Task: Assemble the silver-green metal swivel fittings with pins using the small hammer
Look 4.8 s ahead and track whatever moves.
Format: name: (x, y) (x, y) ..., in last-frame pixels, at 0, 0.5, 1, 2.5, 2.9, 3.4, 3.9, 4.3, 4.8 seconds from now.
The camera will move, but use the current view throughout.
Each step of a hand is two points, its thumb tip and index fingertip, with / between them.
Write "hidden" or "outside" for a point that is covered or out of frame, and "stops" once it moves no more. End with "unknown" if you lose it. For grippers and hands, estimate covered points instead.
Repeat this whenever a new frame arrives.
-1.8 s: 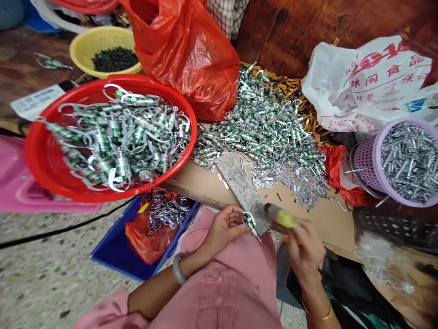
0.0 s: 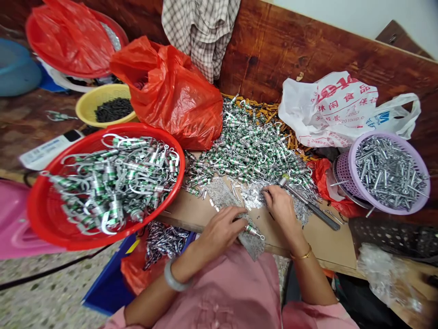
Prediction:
silver-green swivel fitting: (251, 229) (246, 231) (247, 230) (250, 236) (247, 238) (244, 236) (242, 239) (244, 239) (249, 246)
left hand: (241, 227)/(248, 226) (239, 229)/(245, 231) (241, 228)/(246, 230) (240, 233)/(243, 235) (240, 236)/(242, 239) (241, 239)/(240, 242) (242, 239)/(244, 239) (240, 237)/(240, 239) (242, 248)/(245, 252)
right hand: (264, 193)/(261, 192) (269, 187)/(268, 185) (263, 185)/(264, 186) (272, 209)/(269, 210) (275, 212)/(273, 212) (253, 234)/(249, 235) (250, 239)/(247, 241) (248, 242)/(244, 237) (250, 248)/(245, 245)

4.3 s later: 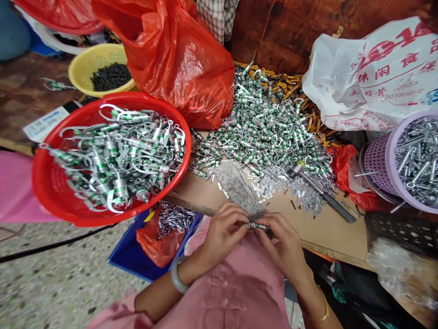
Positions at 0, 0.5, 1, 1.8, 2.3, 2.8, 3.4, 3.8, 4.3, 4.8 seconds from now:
small hammer with dark handle: (323, 193) (323, 193) (323, 193) (323, 193) (323, 193) (323, 193) (323, 193) (323, 193) (313, 210) (322, 218)
silver-green swivel fitting: (255, 225) (259, 232) (257, 252) (256, 241) stops
left hand: (250, 223)/(250, 225) (251, 233)/(254, 237) (256, 245)/(256, 251) (256, 241)/(245, 231) (254, 239)/(243, 230) (254, 238)/(244, 230) (253, 239)/(244, 231) (254, 239)/(244, 231) (255, 238)/(244, 231) (252, 237)/(247, 226)
right hand: (258, 229)/(254, 223) (260, 235)/(256, 231) (260, 247)/(258, 251) (270, 212)/(266, 212) (272, 201)/(268, 200) (273, 215)/(271, 214) (259, 231)/(255, 230) (279, 212)/(274, 210) (296, 203)/(290, 193) (308, 210)/(302, 199)

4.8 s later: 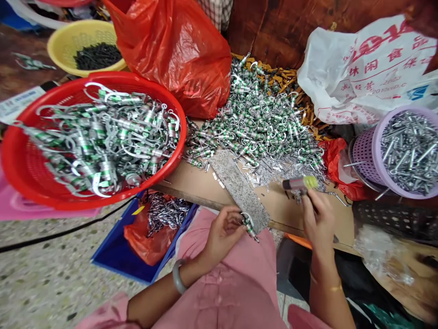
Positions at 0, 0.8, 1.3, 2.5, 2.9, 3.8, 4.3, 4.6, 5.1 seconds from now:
small hammer with dark handle: (313, 206) (310, 185) (310, 185) (310, 185) (310, 185) (310, 185) (310, 185) (312, 186) (308, 225)
left hand: (246, 225)/(242, 214) (249, 225)/(250, 225) (248, 226)/(246, 228) (247, 228)/(238, 217) stops
right hand: (301, 198)/(295, 188) (261, 215)/(258, 215) (251, 234)/(250, 229) (270, 192)/(266, 192) (266, 188)/(267, 190) (254, 220)/(250, 220) (296, 171)/(296, 169) (295, 175)/(292, 172) (290, 215)/(284, 201)

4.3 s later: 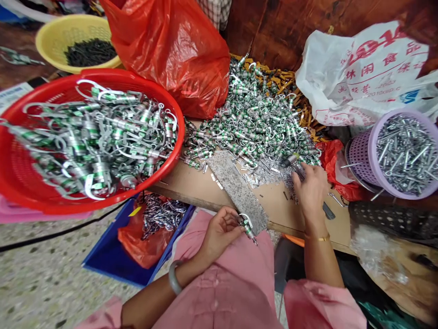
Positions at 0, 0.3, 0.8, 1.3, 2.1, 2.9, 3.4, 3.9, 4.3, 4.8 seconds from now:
small hammer with dark handle: (309, 186) (311, 187) (308, 226) (306, 183) stops
silver-green swivel fitting: (248, 228) (248, 227) (248, 229) (251, 230) (248, 230) (247, 233) (253, 239) (248, 230) stops
left hand: (247, 228)/(237, 219) (248, 229)/(237, 219) (247, 229)/(237, 217) (244, 225)/(250, 227) (248, 232)/(249, 233) (245, 233)/(248, 236) (256, 246)/(247, 233) (246, 230)/(237, 218) stops
right hand: (295, 173)/(296, 170) (294, 177)/(292, 173) (289, 217)/(284, 203) (264, 189)/(260, 190) (253, 233)/(252, 236) (254, 235)/(250, 231) (257, 237)/(256, 245) (272, 186)/(270, 186) (264, 184)/(264, 186) (265, 189)/(264, 190)

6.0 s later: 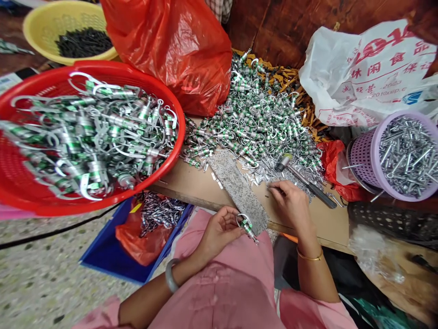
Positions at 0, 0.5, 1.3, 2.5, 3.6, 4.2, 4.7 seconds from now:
small hammer with dark handle: (306, 182) (306, 182) (306, 182) (315, 205) (317, 177) stops
silver-green swivel fitting: (248, 228) (247, 227) (249, 229) hidden (98, 142) stops
silver-green swivel fitting: hidden hidden hidden hidden (256, 199) (250, 199) (251, 209)
left hand: (246, 230)/(239, 218) (247, 230)/(239, 218) (247, 230)/(239, 217) (184, 187)/(204, 184) (253, 203)/(259, 197) (246, 206)/(258, 206) (244, 202)/(253, 203)
right hand: (272, 188)/(269, 187) (273, 189)/(269, 185) (279, 198)/(276, 194) (302, 189)/(300, 179) (267, 191)/(261, 193) (266, 189)/(262, 187) (267, 195)/(265, 195)

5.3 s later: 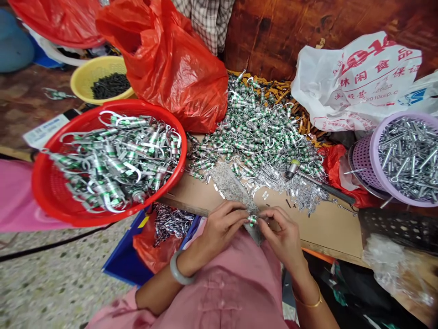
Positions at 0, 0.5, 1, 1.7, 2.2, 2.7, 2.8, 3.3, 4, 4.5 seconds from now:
silver-green swivel fitting: (253, 220) (247, 220) (251, 223) (255, 257) (252, 242) (249, 238) (250, 238) (249, 237) stops
left hand: (247, 218)/(251, 218) (248, 223)/(245, 225) (246, 220)/(245, 223) (256, 250)/(251, 246) (252, 244)/(241, 232) (249, 240)/(240, 227) (249, 240)/(240, 227) (250, 240)/(240, 228) (248, 236)/(238, 225) (247, 236)/(238, 225)
right hand: (261, 218)/(258, 219) (253, 222)/(251, 223) (253, 227)/(249, 221) (256, 249)/(256, 255) (272, 223)/(271, 228) (270, 203)/(264, 202) (266, 214)/(259, 214) (251, 230)/(247, 231) (251, 223)/(257, 229) (290, 188)/(290, 188)

